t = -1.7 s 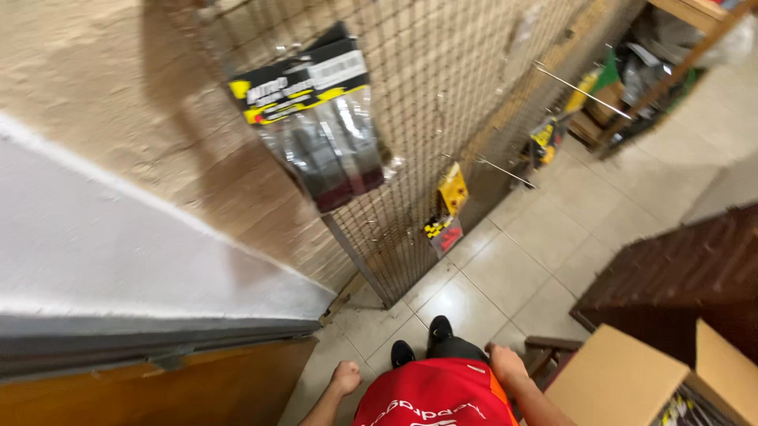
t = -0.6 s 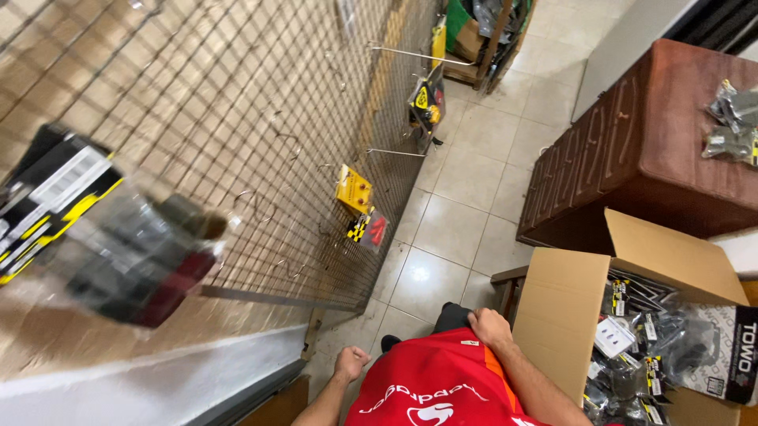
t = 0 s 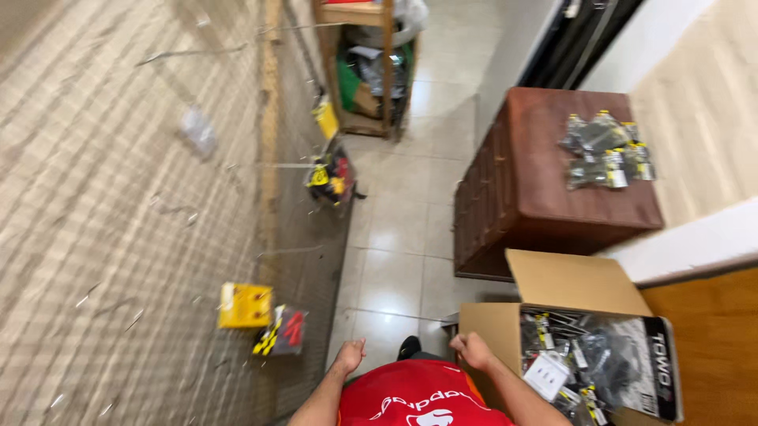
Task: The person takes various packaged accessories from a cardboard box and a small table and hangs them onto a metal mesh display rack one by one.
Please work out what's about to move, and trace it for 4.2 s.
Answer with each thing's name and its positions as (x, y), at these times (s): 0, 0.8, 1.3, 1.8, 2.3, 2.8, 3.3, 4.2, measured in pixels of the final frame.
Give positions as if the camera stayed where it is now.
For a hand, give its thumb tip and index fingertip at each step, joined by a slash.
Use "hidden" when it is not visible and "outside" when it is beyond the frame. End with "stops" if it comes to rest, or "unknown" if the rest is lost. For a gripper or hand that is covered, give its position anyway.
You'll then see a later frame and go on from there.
Nitro drum rubber packet with a round cluster of black pieces: (600, 136) (600, 136) (600, 136) (600, 136) (600, 136) (600, 136) (596, 134) (606, 113)
left hand: (368, 332)/(368, 353) (432, 276)/(445, 286) (437, 220)/(441, 230) (423, 216)/(426, 217) (461, 190)/(464, 195) (484, 167)/(485, 175) (482, 123)/(481, 131) (578, 61)/(581, 60)
right hand: (451, 342)/(453, 352) (473, 323)/(469, 327) (483, 293)/(477, 297) (516, 218)/(502, 223) (546, 213)/(534, 215) (579, 155)/(571, 160) (584, 108)/(617, 118) (599, 84)/(632, 92)

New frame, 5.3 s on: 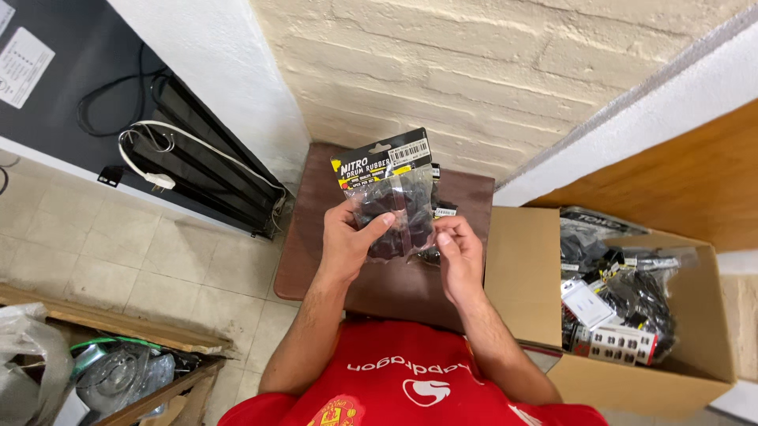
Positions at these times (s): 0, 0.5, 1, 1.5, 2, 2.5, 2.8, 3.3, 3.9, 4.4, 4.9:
Nitro drum rubber packet with a round cluster of black pieces: (390, 199) (384, 207) (429, 242) (522, 309) outside outside outside outside outside hidden hidden
left hand: (399, 216)/(391, 210) (387, 231)/(382, 224) (427, 266)/(426, 253) (535, 344)/(536, 330) outside outside outside outside outside unknown
right hand: (446, 232)/(438, 224) (415, 255)/(421, 250) (444, 300)/(451, 297) (522, 371)/(525, 367) outside outside outside outside outside unknown

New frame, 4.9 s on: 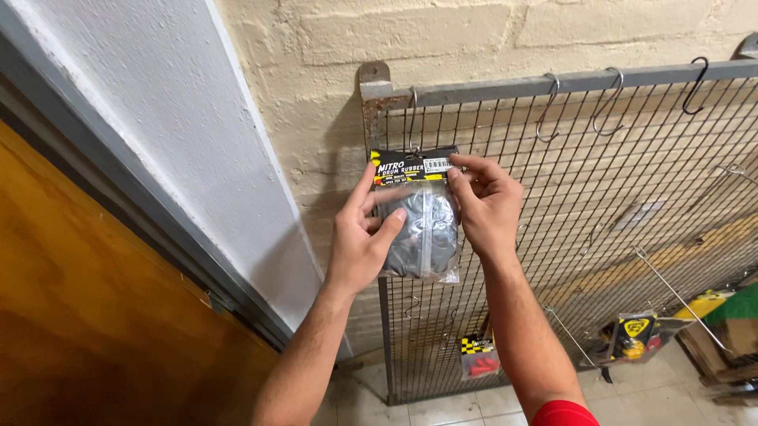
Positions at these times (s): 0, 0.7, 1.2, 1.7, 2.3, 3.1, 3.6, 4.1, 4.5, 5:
Nitro drum rubber packet with a round cluster of black pieces: (417, 217) (415, 213) (416, 212) (438, 195) (454, 188) hidden hidden hidden hidden hidden
left hand: (402, 217)/(372, 165) (393, 401)/(398, 388) (402, 265)/(379, 241) (392, 245)/(349, 222) (429, 411)/(431, 414) outside outside outside outside outside
right hand: (454, 170)/(456, 155) (452, 301)/(467, 291) (394, 270)/(441, 223) (447, 256)/(471, 210) (459, 420)/outside outside outside outside outside outside

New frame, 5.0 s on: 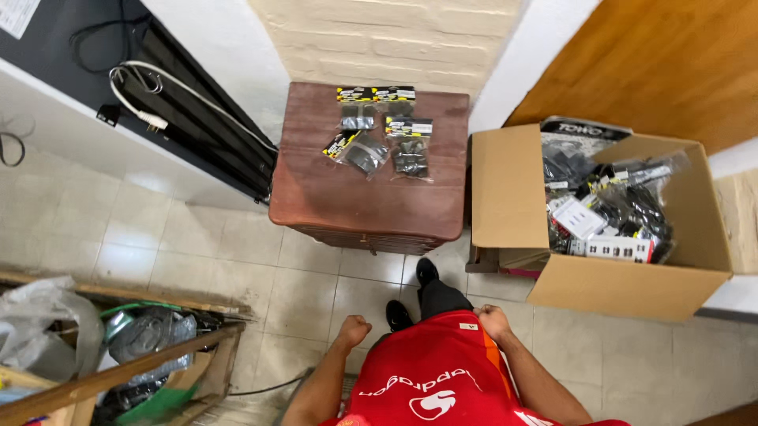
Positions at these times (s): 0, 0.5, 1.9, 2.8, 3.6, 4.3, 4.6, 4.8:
Nitro drum rubber packet with black blocks: (410, 148) (410, 148) (418, 138) (386, 63) (357, 102) (519, 276) (593, 366) outside
left hand: (371, 325)/(369, 328) (374, 293)/(370, 297) (394, 172)/(392, 147) (375, 101)/(369, 76) (340, 138)/(344, 116) (499, 294)/(499, 283) (562, 366)/(569, 360) (597, 418)/(606, 416)
right hand: (468, 308)/(471, 319) (453, 264)/(457, 268) (416, 163)/(426, 156) (388, 116)/(406, 81) (347, 150)/(375, 122) (507, 304)/(516, 292) (574, 375)/(577, 364) outside/(616, 423)

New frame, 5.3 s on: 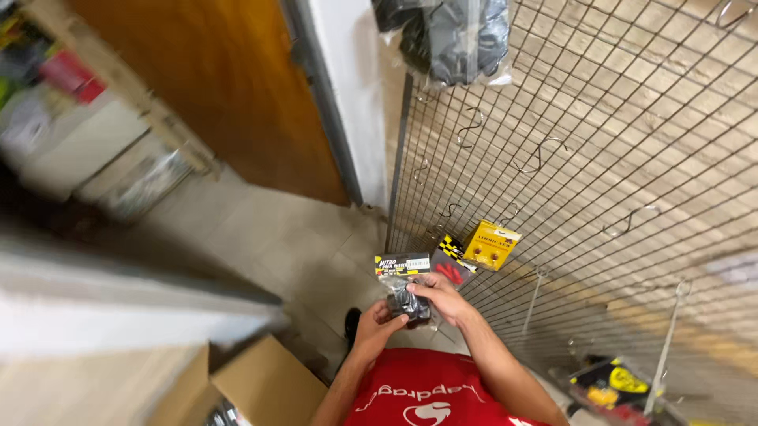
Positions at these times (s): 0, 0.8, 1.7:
Nitro drum rubber packet with black blocks: (406, 290) (396, 197) (426, 207)
left hand: (406, 315)/(402, 303) (384, 189)/(390, 191) (422, 185)/(422, 192)
right hand: (406, 289)/(405, 285) (411, 180)/(420, 174) outside

